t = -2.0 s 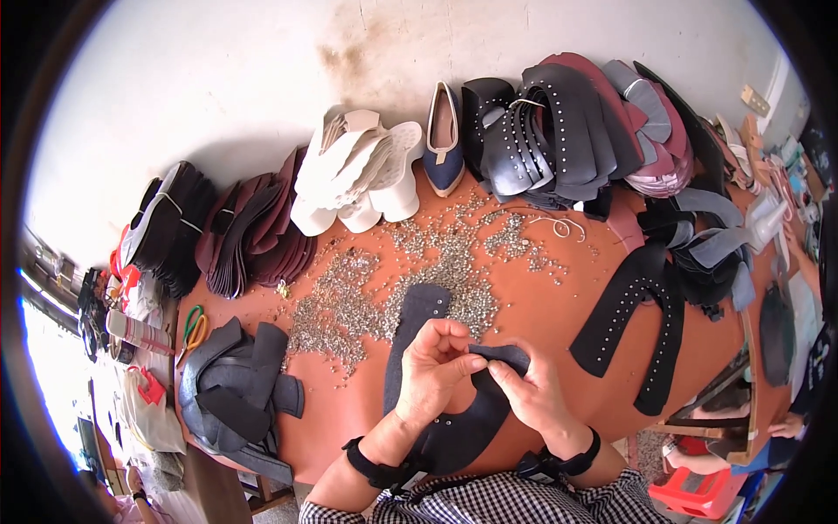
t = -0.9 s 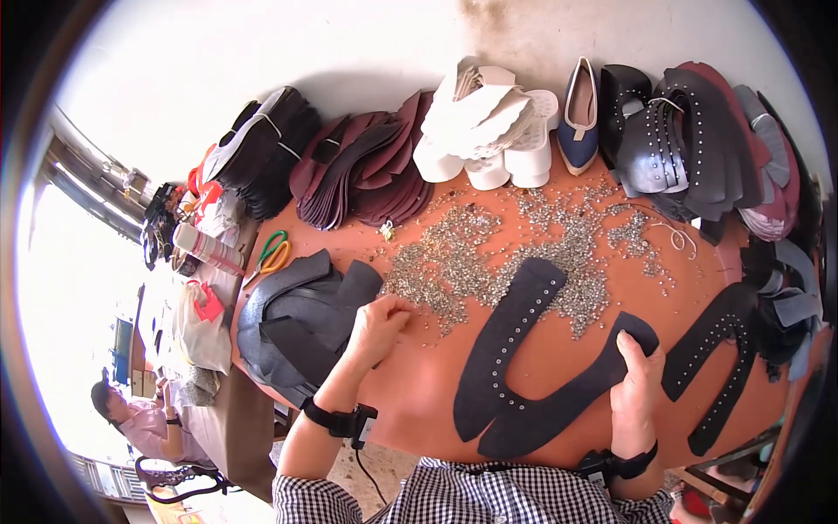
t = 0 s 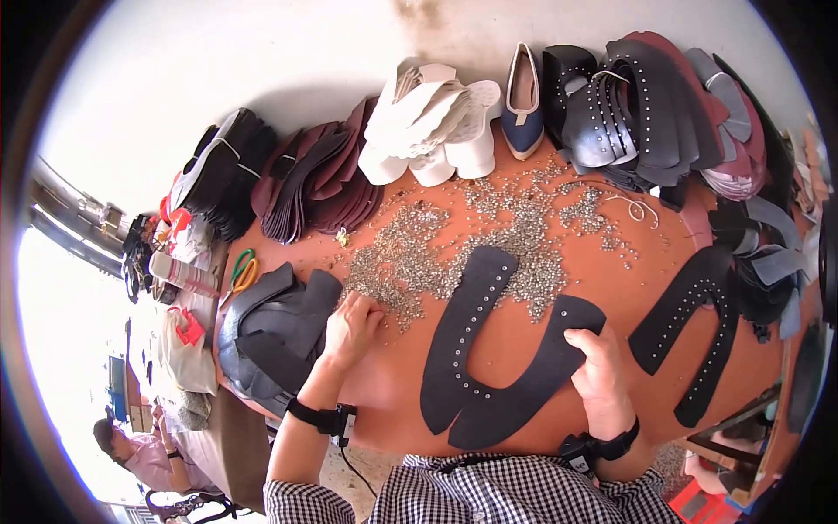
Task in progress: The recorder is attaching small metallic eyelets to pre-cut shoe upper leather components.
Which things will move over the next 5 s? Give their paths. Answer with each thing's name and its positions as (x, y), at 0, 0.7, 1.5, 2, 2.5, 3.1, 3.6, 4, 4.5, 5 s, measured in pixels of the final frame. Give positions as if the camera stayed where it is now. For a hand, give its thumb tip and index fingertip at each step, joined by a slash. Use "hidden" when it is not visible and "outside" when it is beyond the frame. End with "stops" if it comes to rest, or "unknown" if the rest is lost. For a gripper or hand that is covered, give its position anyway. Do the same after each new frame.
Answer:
black U-shaped leather shoe upper: (498, 411) (497, 412) (493, 414) (499, 411) (516, 406) (514, 406) (512, 408) (511, 405) (495, 413) (494, 413)
left hand: (379, 313)/(375, 312) (385, 315)/(379, 313) (382, 312)/(380, 311) (453, 322)/(451, 318) (539, 332)/(540, 326) (538, 330)/(538, 323) (539, 331)/(528, 310) (539, 322)/(529, 308) (357, 316)/(358, 310) (373, 310)/(369, 307)
right hand: (572, 330)/(567, 311) (562, 332)/(554, 322) (557, 331)/(551, 320) (552, 334)/(544, 320) (561, 337)/(549, 321) (558, 334)/(544, 319) (558, 332)/(545, 322) (554, 336)/(548, 317) (571, 324)/(569, 310) (565, 330)/(559, 312)

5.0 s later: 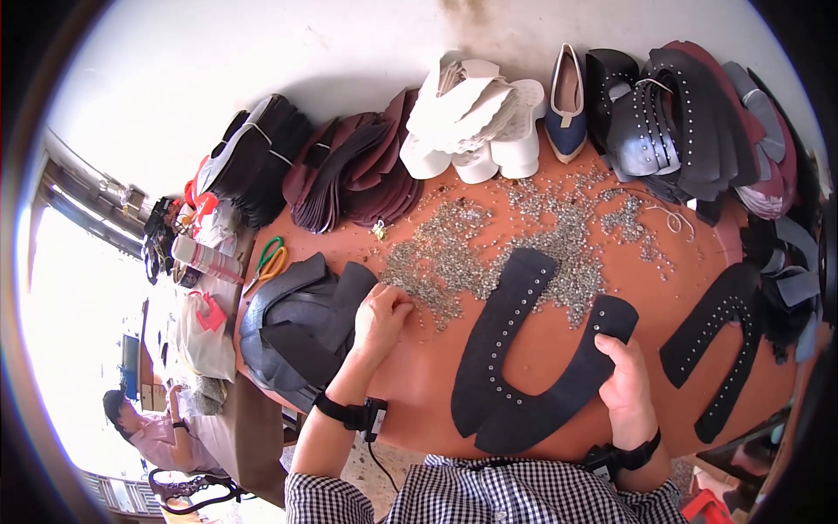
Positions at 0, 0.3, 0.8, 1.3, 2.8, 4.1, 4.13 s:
black U-shaped leather shoe upper: (526, 418) (526, 417) (548, 417) (548, 413) (527, 416) (556, 410) (556, 410)
left hand: (408, 306)/(404, 303) (404, 301)/(403, 302) (575, 348)/(578, 342) (574, 350)/(570, 337) (410, 312)/(411, 304) (573, 352)/(576, 345) (573, 352)/(576, 345)
right hand: (603, 338)/(598, 320) (591, 343)/(585, 324) (594, 348)/(587, 332) (585, 351)/(579, 339) (601, 339)/(598, 321) (602, 339)/(588, 320) (602, 340)/(588, 320)

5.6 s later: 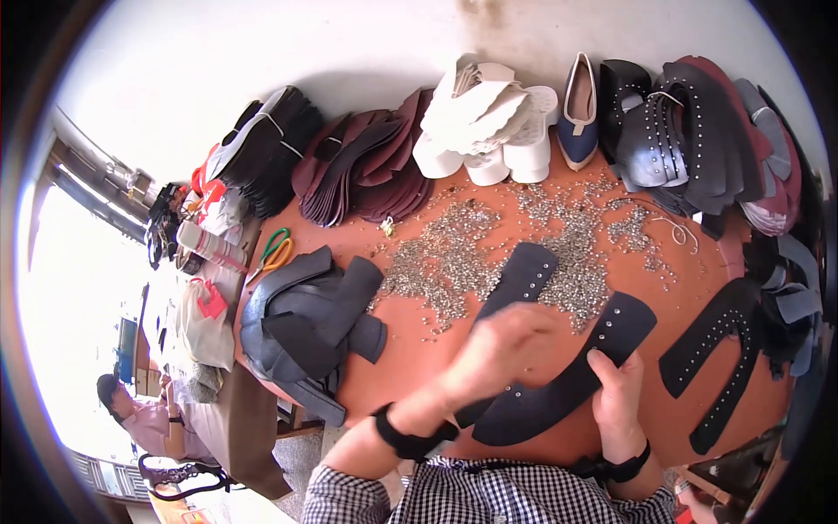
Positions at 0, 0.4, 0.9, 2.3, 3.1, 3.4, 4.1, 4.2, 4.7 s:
left hand: (538, 336)/(544, 324) (423, 339)/(424, 328) (419, 323)/(416, 320) (492, 340)/(495, 337) (546, 361)/(551, 356) (561, 366)/(563, 359) (553, 361)/(550, 354) (552, 360)/(549, 352) (556, 360)/(539, 353)
right hand: (594, 354)/(598, 329) (601, 340)/(605, 322) (598, 343)/(599, 323) (581, 357)/(575, 335) (578, 356)/(573, 340) (579, 355)/(571, 343) (575, 353)/(563, 352) (574, 353)/(562, 353) (570, 361)/(565, 355)

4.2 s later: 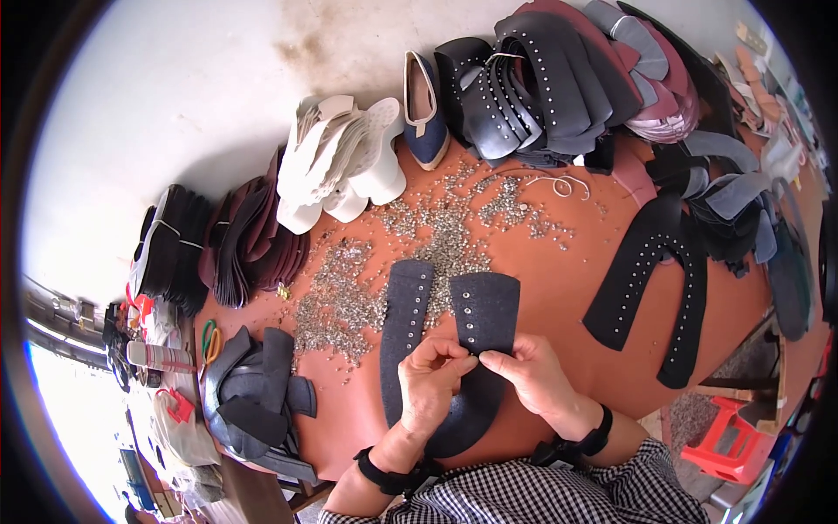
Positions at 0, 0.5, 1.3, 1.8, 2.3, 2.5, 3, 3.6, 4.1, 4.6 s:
left hand: (470, 361)/(461, 356) (470, 362)/(448, 362) (476, 361)/(454, 355) (440, 354)/(440, 339) (360, 368)/(356, 364) (360, 366)/(357, 362) (359, 365)/(358, 363) (398, 372)/(391, 368) (467, 364)/(462, 357) (466, 361)/(458, 358)
right hand: (484, 350)/(473, 354) (481, 360)/(476, 355) (483, 364)/(478, 351) (493, 348)/(490, 327) (507, 342)/(501, 328) (501, 344)/(494, 329) (495, 355)/(486, 338) (485, 363)/(474, 348) (481, 368)/(470, 353) (480, 373)/(473, 360)

